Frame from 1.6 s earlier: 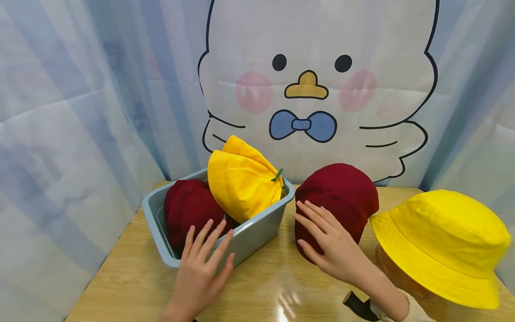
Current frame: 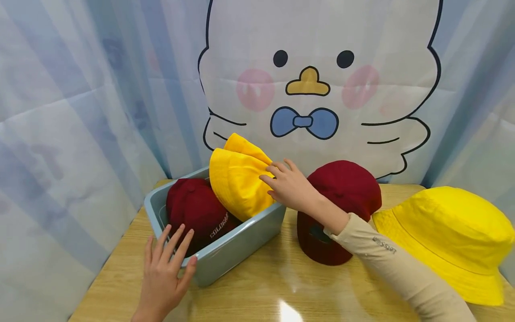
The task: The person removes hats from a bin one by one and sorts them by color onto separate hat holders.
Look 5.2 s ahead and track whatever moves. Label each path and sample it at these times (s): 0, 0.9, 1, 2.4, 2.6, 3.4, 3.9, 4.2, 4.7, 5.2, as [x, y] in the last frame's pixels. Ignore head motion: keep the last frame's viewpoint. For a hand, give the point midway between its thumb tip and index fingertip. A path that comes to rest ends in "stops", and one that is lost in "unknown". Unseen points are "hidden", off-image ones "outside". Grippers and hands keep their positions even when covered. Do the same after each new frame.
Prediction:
yellow bucket hat with green sprout: [242, 182] [244, 183] [244, 183] [241, 182] [240, 182] [241, 181] [243, 181] [242, 182] [242, 178] [242, 167]
right hand: [267, 186] [280, 181] [280, 180] [272, 181] [271, 185] [270, 184] [271, 185] [265, 184] [263, 175] [263, 155]

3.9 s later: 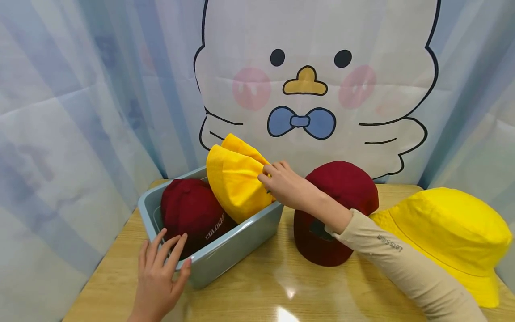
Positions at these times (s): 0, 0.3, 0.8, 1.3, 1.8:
yellow bucket hat with green sprout: [239, 182] [238, 183] [237, 179] [238, 168] [239, 156]
right hand: [268, 186] [262, 185] [259, 176] [259, 156] [265, 141]

